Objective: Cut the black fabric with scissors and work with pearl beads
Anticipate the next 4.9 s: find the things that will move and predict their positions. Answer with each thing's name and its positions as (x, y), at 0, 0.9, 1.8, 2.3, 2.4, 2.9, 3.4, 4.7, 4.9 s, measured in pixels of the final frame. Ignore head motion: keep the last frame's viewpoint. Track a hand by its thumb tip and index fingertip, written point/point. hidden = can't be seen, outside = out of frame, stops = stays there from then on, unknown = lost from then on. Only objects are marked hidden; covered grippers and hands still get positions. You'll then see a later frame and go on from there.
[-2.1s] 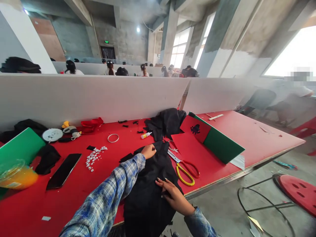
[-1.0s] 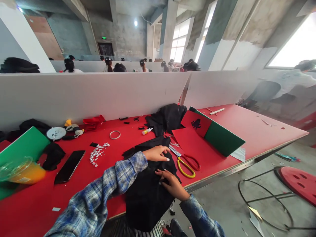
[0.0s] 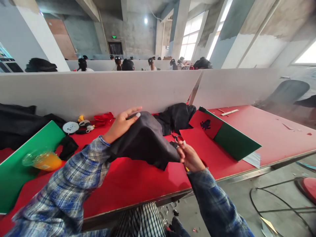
black fabric piece: (146, 140) (160, 147) (151, 150) (165, 164) (159, 173) (152, 172) (152, 168) stops
thin white tape roll: hidden hidden hidden hidden hidden (179, 139) (183, 130) (138, 138) (138, 139)
left hand: (142, 115)/(144, 109) (149, 118)/(149, 111) (144, 108)/(140, 107) (140, 120)/(139, 122) (138, 129)/(135, 132) (132, 136)/(131, 139) (134, 142)/(134, 138) (135, 139)/(134, 134) (134, 137)/(135, 139)
right hand: (182, 143)/(178, 146) (177, 113)/(174, 112) (181, 126)/(187, 129) (172, 115)/(172, 123) (169, 126)/(169, 129) (187, 144)/(185, 137) (184, 132)/(182, 133) (136, 144)/(135, 141) (135, 146)/(134, 143)

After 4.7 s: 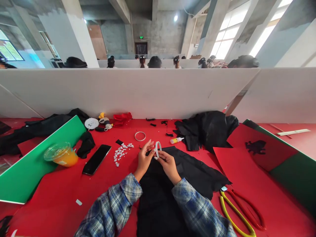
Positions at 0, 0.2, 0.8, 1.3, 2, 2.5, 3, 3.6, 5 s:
thin white tape roll: (158, 149) (158, 150) (160, 150) (162, 151) (162, 149) (158, 157) (168, 146) (158, 134) (153, 141)
small black fabric scrap: (149, 152) (150, 149) (144, 138) (140, 131) stops
short white tape strip: hidden hidden hidden hidden hidden hidden hidden (151, 145) (132, 157)
left hand: (154, 149)/(153, 143) (153, 146)/(154, 149) (141, 148)/(141, 144) (138, 130)/(140, 132) (162, 154)/(164, 146) (156, 154)/(157, 154) (162, 159)/(167, 162) (151, 147)/(154, 151) (130, 155)/(128, 155)
right hand: (155, 157)/(154, 152) (153, 159)/(152, 155) (155, 158)/(154, 153) (158, 157)/(156, 152) (158, 156)/(157, 150) (158, 155)/(155, 156) (168, 152)/(162, 148) (157, 141)/(147, 138) (151, 142)/(151, 142)

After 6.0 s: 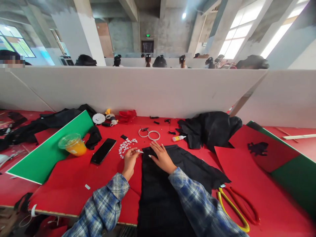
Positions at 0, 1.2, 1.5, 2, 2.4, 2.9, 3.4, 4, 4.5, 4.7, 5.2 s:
black fabric piece: (170, 188) (165, 182) (163, 179) (163, 180) (162, 180) (162, 179) (160, 180) (161, 181) (161, 178) (161, 178) (156, 176)
short white tape strip: (140, 151) (144, 143) (145, 140) (146, 141) (146, 141) (147, 141) (144, 142) (142, 146) (140, 149) (140, 150) (129, 151)
left hand: (141, 149)/(137, 148) (146, 143)/(139, 138) (145, 141)/(137, 138) (143, 141)/(138, 140) (145, 141)/(139, 140) (147, 141)/(145, 140) (143, 143)/(140, 142) (142, 146)/(146, 149) (140, 147)/(143, 151) (140, 149)/(141, 154) (130, 148)/(131, 157)
right hand: (151, 155)/(148, 144) (147, 142)/(150, 138) (146, 140)/(147, 137) (148, 138)/(148, 134) (148, 138)/(146, 134) (148, 139)/(146, 135) (145, 142)/(143, 137) (143, 145)/(140, 141) (141, 145)/(140, 142) (147, 146)/(148, 144) (159, 148)/(161, 150)

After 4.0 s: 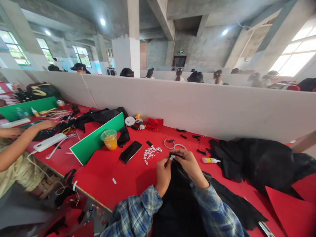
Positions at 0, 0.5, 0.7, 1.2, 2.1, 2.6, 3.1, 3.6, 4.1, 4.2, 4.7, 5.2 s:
black fabric piece: (188, 204) (187, 201) (187, 201) (182, 196) (186, 208) stops
scissors with yellow and red handles: (267, 230) (267, 230) (267, 230) (267, 230) (267, 230) (267, 230) outside outside outside outside outside outside
short white tape strip: (172, 157) (168, 160) (168, 161) (156, 159) hidden hidden hidden hidden hidden hidden hidden hidden
left hand: (171, 157)/(174, 162) (168, 158)/(169, 163) (168, 160)/(167, 166) (158, 156)/(157, 165) (169, 174)/(166, 162) (162, 167)/(164, 160) (161, 169)/(173, 161) (172, 177)/(170, 163) (170, 163)/(171, 155) (168, 161)/(169, 154) (175, 181)/(172, 166) (176, 168)/(179, 161)
right hand: (173, 157)/(170, 152) (171, 156)/(169, 152) (176, 159)/(176, 157) (189, 165)/(190, 168) (176, 170)/(177, 160) (203, 180)/(205, 166) outside outside outside outside (189, 178)/(186, 166) (185, 167)/(179, 159)

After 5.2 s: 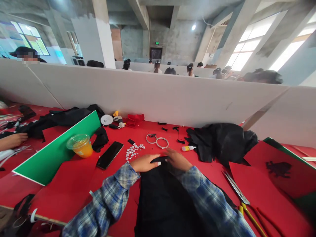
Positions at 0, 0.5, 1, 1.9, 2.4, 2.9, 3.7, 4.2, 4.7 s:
black fabric piece: (173, 197) (173, 197) (173, 197) (173, 197) (173, 197) (173, 197) (172, 190) (174, 190) (175, 182)
thin white tape roll: (162, 143) (159, 140) (159, 141) (169, 140) stops
short white tape strip: hidden hidden (156, 139) (171, 140) (191, 145) (177, 159) (179, 152) (185, 149) (184, 142)
left hand: (159, 163)/(161, 155) (157, 143)/(159, 140) (155, 139)/(157, 139) (167, 138)/(166, 137) (171, 146)/(166, 139) (172, 161)/(174, 158) (178, 150)/(178, 149) (183, 152)/(182, 146) (180, 144)/(179, 140)
right hand: (167, 159)/(161, 152) (160, 146)/(158, 146) (160, 142)/(158, 145) (174, 137)/(172, 133) (189, 148)/(189, 151) (177, 161)/(180, 157) (183, 151)/(182, 153) (188, 146)/(188, 152) (197, 143)/(192, 140)

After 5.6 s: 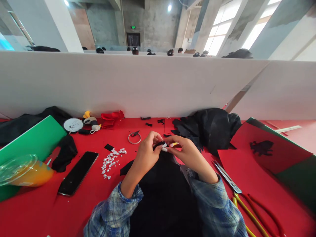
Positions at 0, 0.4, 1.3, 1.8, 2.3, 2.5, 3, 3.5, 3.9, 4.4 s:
black fabric piece: (163, 196) (162, 196) (162, 199) (162, 198) (161, 199) (160, 199) (158, 191) (155, 199) outside hidden
short white tape strip: (164, 146) (165, 147) (166, 147) (164, 143) (164, 145) (159, 146) (166, 143) (155, 140) (202, 146) (186, 61)
left hand: (161, 145)/(161, 142) (163, 145)/(163, 141) (162, 147)/(160, 145) (160, 149)/(162, 143) (162, 151)/(162, 140) (159, 149)/(155, 135) (134, 131)/(132, 126) (152, 134)/(151, 126) (148, 164)/(141, 165) (200, 176)/(200, 182)
right hand: (164, 147)/(162, 144) (164, 148)/(163, 145) (166, 149)/(162, 142) (166, 146)/(162, 137) (163, 147)/(164, 135) (161, 151)/(161, 141) (166, 145)/(171, 137) (155, 146)/(157, 143) (206, 146)/(200, 155) (184, 56)/(185, 79)

